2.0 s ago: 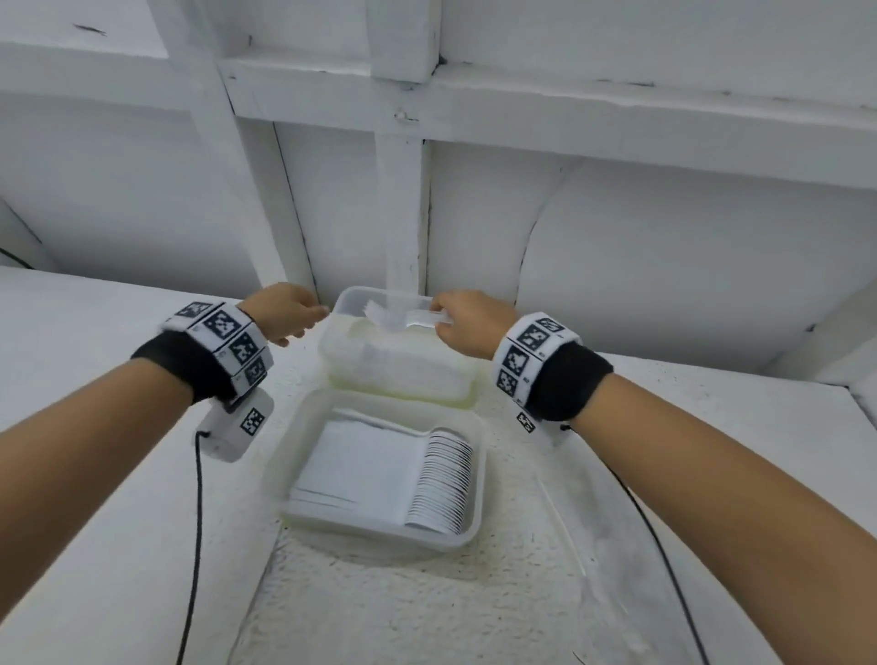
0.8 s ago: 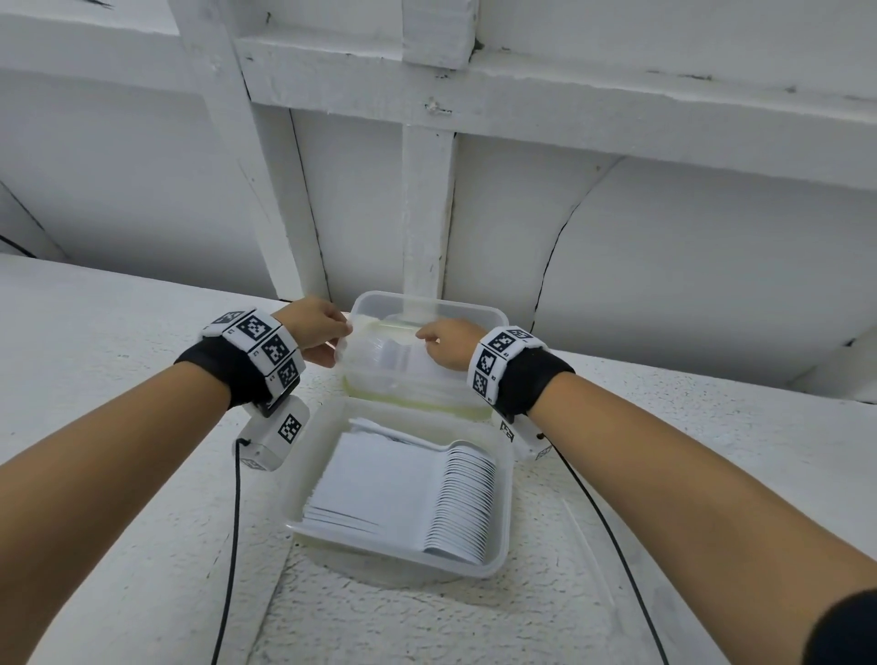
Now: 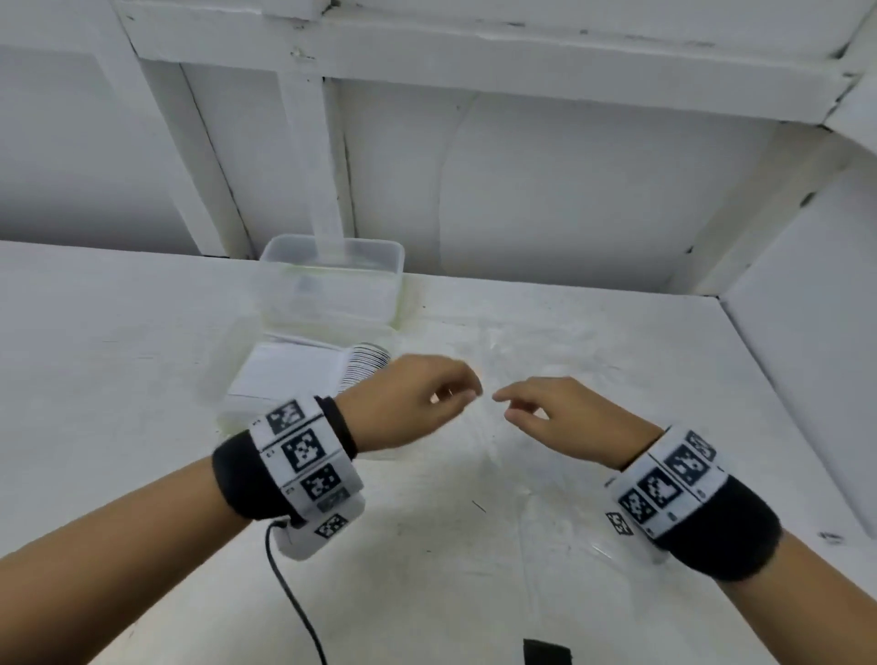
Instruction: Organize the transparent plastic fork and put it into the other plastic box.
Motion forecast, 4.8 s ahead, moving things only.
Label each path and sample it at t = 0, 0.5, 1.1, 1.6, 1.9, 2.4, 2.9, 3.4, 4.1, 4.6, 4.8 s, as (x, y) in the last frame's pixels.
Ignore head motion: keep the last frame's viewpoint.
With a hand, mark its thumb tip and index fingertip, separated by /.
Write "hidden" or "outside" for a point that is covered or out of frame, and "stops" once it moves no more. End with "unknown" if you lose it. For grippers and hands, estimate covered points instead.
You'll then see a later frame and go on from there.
bunch of clear plastic forks: hidden hidden (440, 448) (439, 447) (473, 403) (503, 411) (402, 455) (396, 462) (452, 388) (498, 379) (538, 433)
left hand: (474, 394)/(484, 392) (460, 449)/(469, 437) (417, 460)/(416, 459) (425, 448)/(420, 454) (474, 405)/(464, 413) (494, 422)/(485, 420) (379, 478)/(393, 475) (385, 469)/(374, 487) (472, 395)/(471, 420) (529, 391)/(517, 381) (528, 432)/(541, 420)
right hand: (504, 412)/(487, 398) (570, 471)/(548, 450) (525, 471)/(522, 434) (554, 437)/(542, 423) (618, 432)/(592, 415) (617, 446)/(602, 452) (522, 376)/(543, 395) (513, 374)/(522, 376) (575, 395)/(574, 418) (563, 455)/(549, 468) (622, 456)/(631, 471)

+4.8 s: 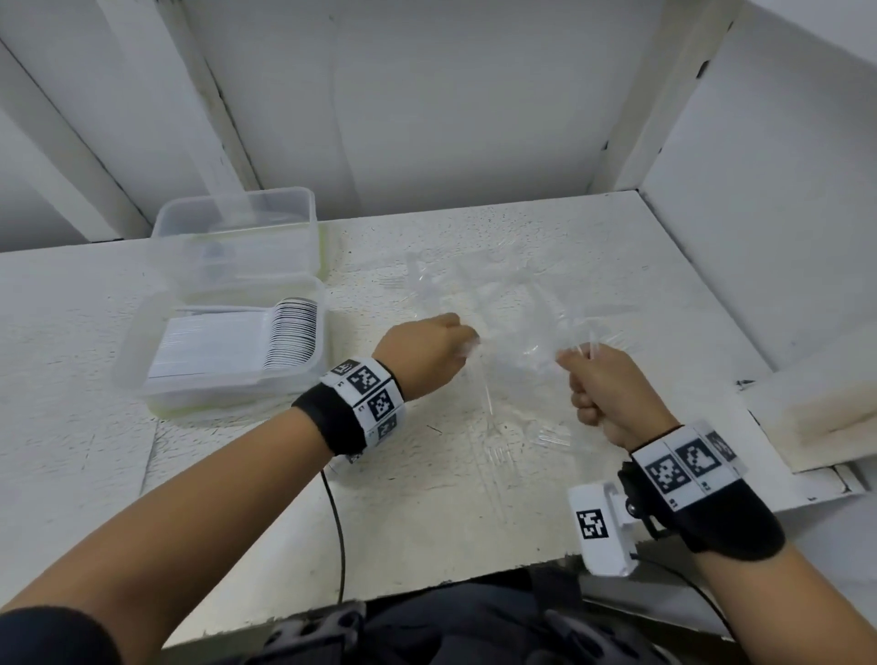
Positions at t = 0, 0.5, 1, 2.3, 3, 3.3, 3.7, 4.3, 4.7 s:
bunch of clear plastic forks: (477, 348) (483, 384) (447, 389) (317, 355) (381, 291) (399, 273) (414, 278) (384, 296) (347, 356)
left hand: (467, 349)/(479, 336) (470, 386)/(489, 376) (423, 381)/(428, 366) (323, 364)/(333, 379) (380, 358)/(367, 363) (378, 346)/(367, 349) (397, 360)/(386, 384) (388, 350)/(396, 362) (361, 319)/(368, 336)
right hand: (554, 351)/(564, 361) (543, 345)/(544, 354) (545, 367)/(547, 375) (447, 285)/(442, 298) (376, 308)/(389, 334) (390, 314)/(400, 345) (393, 316)/(396, 340) (383, 318)/(399, 344) (414, 285)/(395, 282)

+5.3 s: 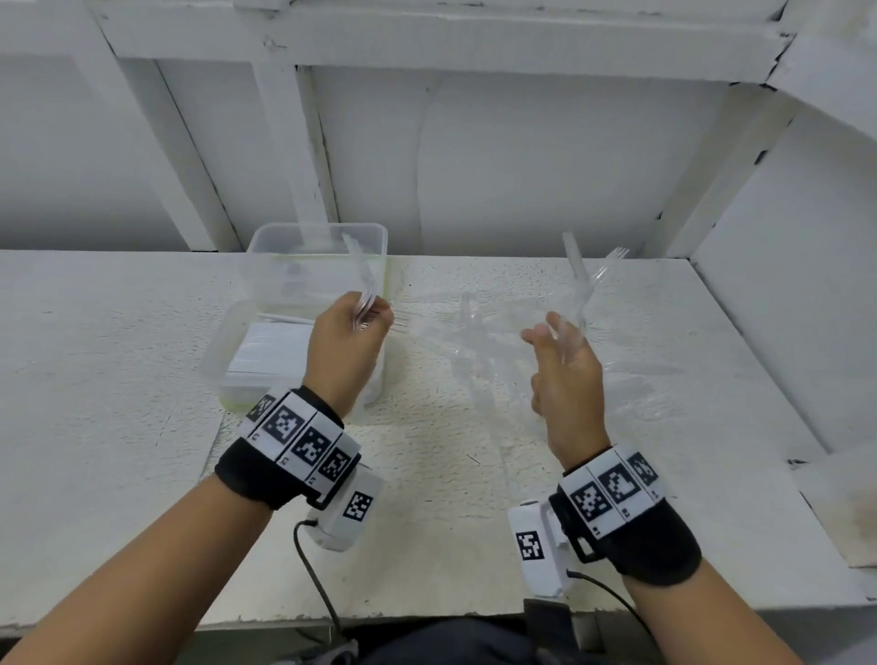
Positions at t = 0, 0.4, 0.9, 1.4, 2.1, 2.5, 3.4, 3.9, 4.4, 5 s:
bunch of clear plastic forks: (364, 295) (386, 322) (477, 308) (432, 337) (424, 344) (414, 360) (416, 322) (412, 326) (406, 325) (362, 279)
left hand: (385, 309)/(389, 311) (407, 326)/(409, 326) (390, 307)/(408, 312) (428, 323)/(452, 331) (434, 339)/(446, 335) (416, 325)/(430, 328) (427, 323)/(439, 325) (423, 312)/(429, 320) (383, 241)/(400, 257) (326, 210)/(345, 234)
right hand: (538, 320)/(543, 303) (456, 364)/(451, 374) (459, 338)/(458, 341) (434, 344)/(423, 327) (440, 347)/(433, 347) (462, 337)/(449, 328) (430, 345)/(420, 328) (426, 361)/(417, 316) (423, 340)/(383, 339) (365, 300)/(355, 246)

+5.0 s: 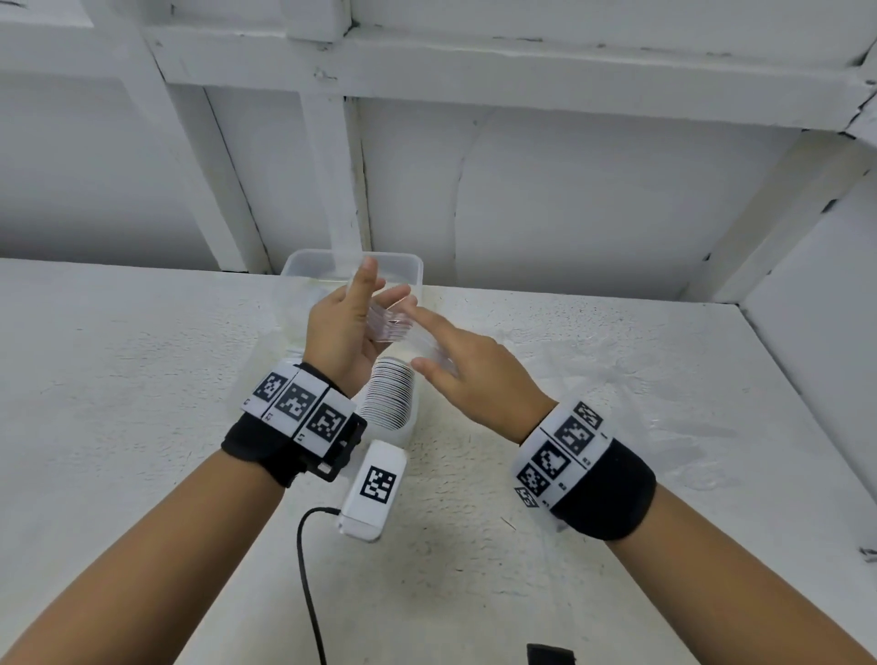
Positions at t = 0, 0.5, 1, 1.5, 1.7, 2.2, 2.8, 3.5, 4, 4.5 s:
bunch of clear plastic forks: (407, 333) (369, 266) (340, 255) (335, 284) (338, 287) (337, 292) (363, 305) stops
bunch of clear plastic forks: hidden hidden hidden hidden hidden hidden hidden hidden (519, 432) (476, 412)
left hand: (371, 254)/(389, 278) (343, 211)/(356, 232) (286, 261)/(276, 275) (288, 278)/(289, 284) (287, 280)/(290, 283) (287, 276)/(287, 278) (388, 269)/(391, 273) (476, 416)/(479, 402) (496, 422)/(497, 423) (466, 413)/(476, 414)
right hand: (407, 353)/(400, 293) (388, 280)/(377, 252) (364, 263)/(362, 253) (357, 287)/(356, 277) (360, 283)/(364, 276) (363, 283)/(359, 281) (447, 293)/(436, 293) (586, 426)/(569, 418) (564, 402)/(549, 413) (523, 505)/(555, 502)

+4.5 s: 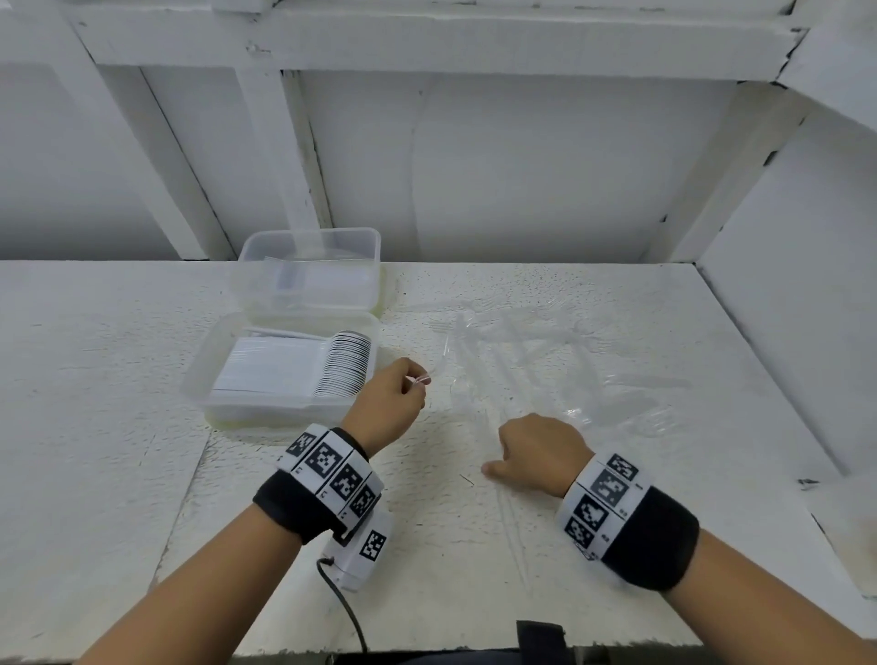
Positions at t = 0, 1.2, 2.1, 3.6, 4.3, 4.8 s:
bunch of clear plastic forks: (430, 376) (492, 391) (364, 312) (461, 350) (439, 362) (402, 353)
left hand: (420, 377)/(430, 378) (498, 393)/(493, 381) (364, 297)/(380, 310) (455, 373)/(443, 380) (442, 390)/(440, 395) (428, 352)/(435, 376)
right hand: (481, 461)/(511, 456) (578, 363)/(558, 360) (520, 387)/(511, 383) (488, 332)/(485, 323) (479, 309)/(485, 310) (446, 326)/(457, 348)

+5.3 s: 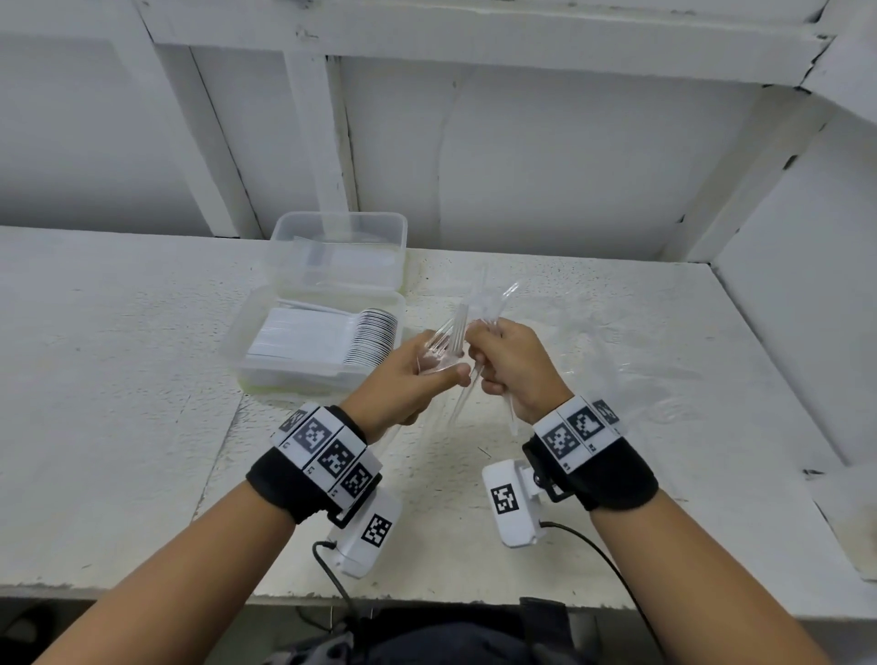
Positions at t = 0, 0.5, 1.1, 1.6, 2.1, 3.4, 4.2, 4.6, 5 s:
bunch of clear plastic forks: (449, 350) (448, 351) (450, 344) (455, 345) (420, 359) (429, 368) (436, 353) (427, 338) (413, 309)
left hand: (468, 363)/(461, 351) (422, 325)/(437, 360) (423, 327)/(439, 351) (433, 332)/(448, 325) (405, 303)/(440, 323) (419, 309)/(419, 324) (414, 293)/(426, 312) (400, 284)/(411, 308) (403, 274)/(419, 298)
right hand: (467, 326)/(472, 340) (455, 326)/(448, 349) (458, 322)/(464, 338) (454, 326)/(463, 347) (453, 340)/(462, 324) (475, 340)/(461, 314) (428, 369)/(428, 327) (432, 364)/(437, 332) (431, 331)/(434, 308)

